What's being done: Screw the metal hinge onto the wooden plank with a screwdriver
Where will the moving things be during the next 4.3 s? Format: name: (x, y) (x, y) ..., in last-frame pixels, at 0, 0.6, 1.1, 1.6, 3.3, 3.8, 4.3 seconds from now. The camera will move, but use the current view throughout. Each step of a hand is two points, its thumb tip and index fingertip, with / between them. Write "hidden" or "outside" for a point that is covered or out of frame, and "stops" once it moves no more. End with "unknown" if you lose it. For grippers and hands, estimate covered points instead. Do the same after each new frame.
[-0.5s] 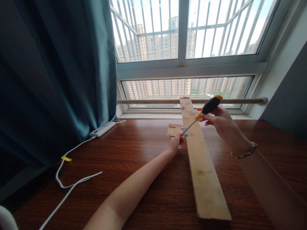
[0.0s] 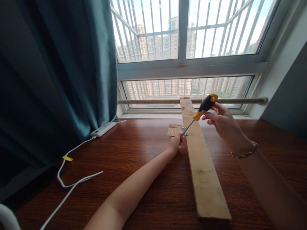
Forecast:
right hand: (202, 111)/(203, 106) (206, 109)/(213, 97) (206, 109)/(214, 98) (202, 113)/(211, 96) (205, 109)/(218, 96) (206, 109)/(219, 97) (206, 108)/(217, 99)

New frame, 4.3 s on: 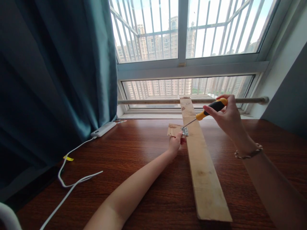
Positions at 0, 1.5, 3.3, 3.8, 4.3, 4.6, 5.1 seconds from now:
black and yellow screwdriver: (207, 112) (219, 114) (224, 141) stops
right hand: (206, 107)/(217, 98) (211, 113)/(222, 104) (224, 146)/(225, 143) (204, 126)/(206, 126) (183, 136)/(184, 135) (183, 134)/(183, 135) (183, 132)/(185, 133)

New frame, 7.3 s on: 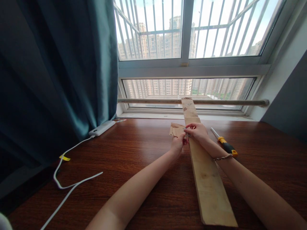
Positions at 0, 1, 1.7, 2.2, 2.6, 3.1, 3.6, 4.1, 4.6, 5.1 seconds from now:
small square wooden piece: (177, 130) (176, 129) (176, 131) (176, 133) (167, 136) (138, 146) (136, 144) stops
left hand: (186, 133)/(187, 134) (186, 133)/(187, 134) (186, 133)/(186, 134) (185, 133)/(186, 135) (173, 137)/(174, 139) (140, 143)/(142, 144) (147, 152)/(151, 145) (147, 152)/(150, 146) (147, 153)/(149, 145) (147, 151)/(144, 144)
right hand: (185, 129)/(186, 128) (185, 129)/(186, 128) (185, 129)/(186, 128) (188, 123)/(190, 123) (189, 123)/(190, 124) (189, 120)/(188, 122) (163, 115)/(163, 116) (163, 118)/(165, 117) (162, 117)/(165, 116) (149, 129)/(151, 130)

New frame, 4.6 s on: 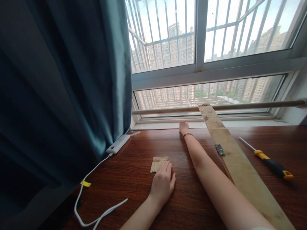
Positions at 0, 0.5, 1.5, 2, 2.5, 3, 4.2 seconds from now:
black and yellow screwdriver: (269, 161) (269, 161) (269, 161) (269, 161) (263, 153) (269, 148) (259, 119)
left hand: (173, 174)/(173, 164) (172, 172)/(167, 162) (171, 172)/(168, 160) (176, 177)/(178, 162) (209, 165)/(209, 163) (207, 139)/(213, 146) (221, 146)/(221, 148)
right hand: (178, 127)/(181, 125) (169, 142)/(170, 143) unknown

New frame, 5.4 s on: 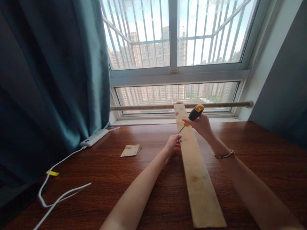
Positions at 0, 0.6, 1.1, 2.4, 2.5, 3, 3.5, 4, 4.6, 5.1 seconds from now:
black and yellow screwdriver: (191, 118) (198, 114) (197, 115) (198, 114) (199, 113) (198, 114) (197, 115) (195, 115) (194, 116) (193, 116)
right hand: (184, 118)/(191, 120) (192, 113)/(197, 118) (190, 114)/(196, 117) (189, 115)/(194, 118) (190, 114)/(195, 118) (191, 116)/(195, 121) (189, 117)/(193, 122) (187, 119)/(192, 121) (186, 121)/(192, 119) (186, 121)/(191, 119)

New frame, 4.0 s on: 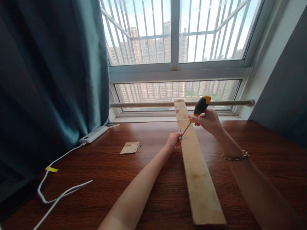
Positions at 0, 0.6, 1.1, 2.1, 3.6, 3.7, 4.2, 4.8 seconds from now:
black and yellow screwdriver: (197, 112) (195, 113) (194, 113) (198, 113) (197, 114) (199, 114) (199, 114) (218, 115)
right hand: (189, 116)/(193, 119) (188, 118)/(193, 116) (187, 119)/(192, 117) (187, 116)/(195, 115) (188, 114)/(194, 115) (189, 116)/(193, 113) (190, 115)/(196, 119) (212, 108)/(216, 111)

